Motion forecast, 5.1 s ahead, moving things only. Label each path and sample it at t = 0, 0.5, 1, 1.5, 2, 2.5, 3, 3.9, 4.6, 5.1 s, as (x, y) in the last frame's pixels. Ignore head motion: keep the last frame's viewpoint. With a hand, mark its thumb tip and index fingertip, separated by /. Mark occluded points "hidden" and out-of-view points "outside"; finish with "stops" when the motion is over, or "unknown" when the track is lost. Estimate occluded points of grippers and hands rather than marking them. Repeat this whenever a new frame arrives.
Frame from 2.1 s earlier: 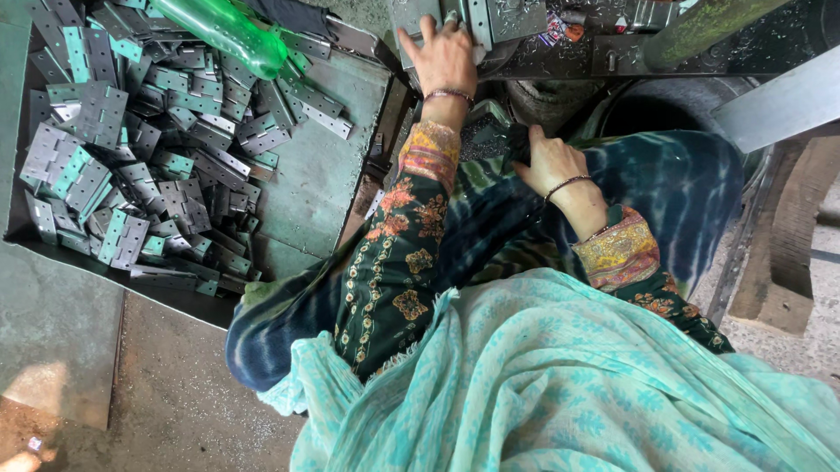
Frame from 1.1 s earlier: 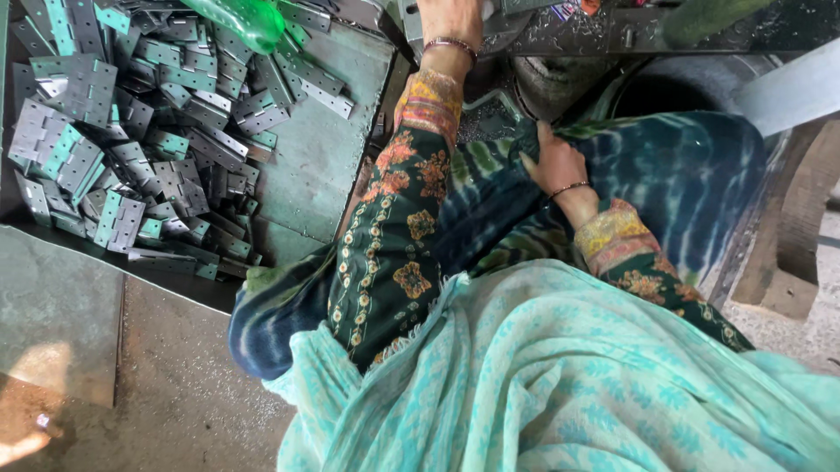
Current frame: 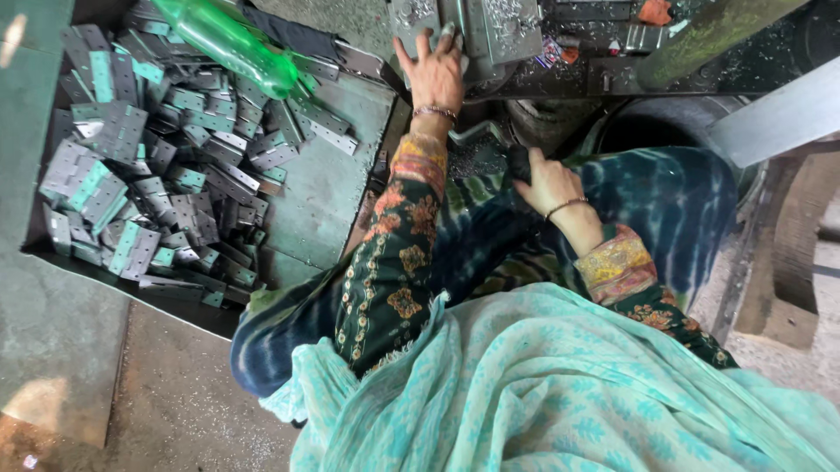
steel butt hinge: (462, 26) (460, 26) (461, 7) (460, 6) outside outside (455, 36) (508, 72) (459, 58) (456, 27)
bent metal lever with dark grip: (517, 160) (521, 174) (520, 164) (518, 172) (518, 166) (518, 163) (511, 144) hidden hidden (515, 176)
left hand: (450, 66)/(456, 43) (446, 55)/(455, 34) (445, 31)/(450, 15) (443, 17)/(446, 8) (443, 11)/outside outside (457, 87)/(450, 59) (467, 92)/(468, 77) (468, 106)/(459, 90) (459, 80)/(456, 66)
right hand: (518, 188)/(536, 159) (518, 189)/(537, 156) (513, 189)/(533, 154) (513, 189)/(533, 153) (515, 186)/(534, 157) (512, 182)/(533, 147) (510, 169)/(527, 139) (524, 97)/(527, 87) (495, 114)/(476, 86) (509, 191)/(528, 154)

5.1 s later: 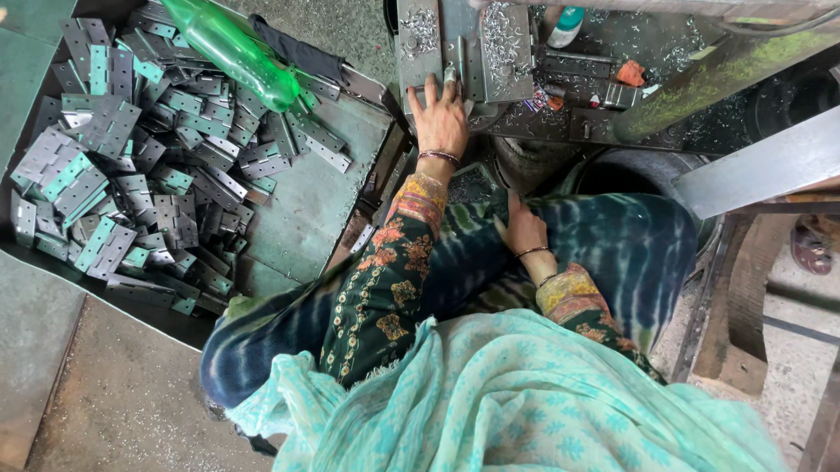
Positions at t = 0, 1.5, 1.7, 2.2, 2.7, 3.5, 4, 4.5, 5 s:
steel butt hinge: (461, 63) (462, 51) (463, 42) (462, 38) (465, 25) (452, 18) (442, 13) stops
bent metal lever with dark grip: (500, 203) (506, 200) (505, 209) (499, 197) (507, 203) (513, 202) (522, 200) (517, 198) (493, 194)
steel butt hinge: (322, 142) (322, 142) (322, 142) (322, 142) (322, 142) (326, 133) (329, 129) (309, 129) (295, 125)
left hand: (459, 110)/(456, 98) (449, 91)/(454, 74) (451, 82)/(453, 69) (462, 83)/(453, 75) (459, 76)/(455, 64) (337, 122)/(311, 103) (346, 152)/(322, 139) (327, 149)/(293, 146) (297, 139)/(267, 127)

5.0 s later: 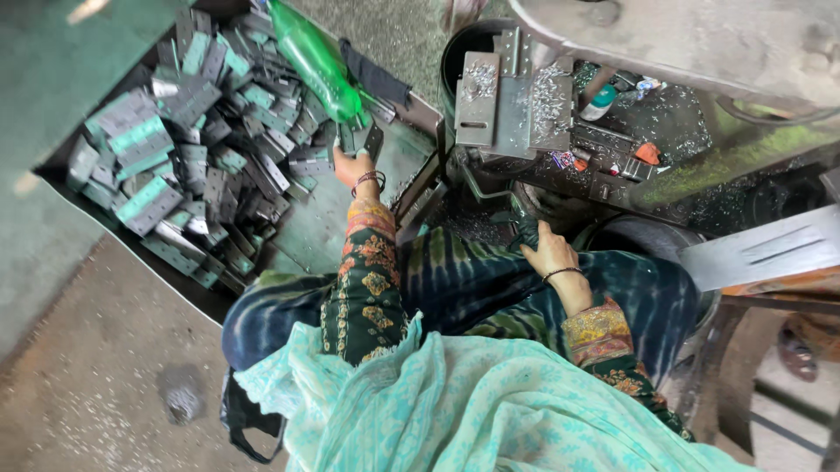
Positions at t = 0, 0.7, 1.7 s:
bent metal lever with dark grip: (526, 232) (513, 209) (516, 181)
steel butt hinge: (361, 140) (400, 145) hidden
left hand: (361, 151)/(338, 138) (385, 131)/(383, 108) (351, 110)/(342, 79)
right hand: (521, 247)/(542, 220) (528, 235)/(547, 211) (829, 303)/outside

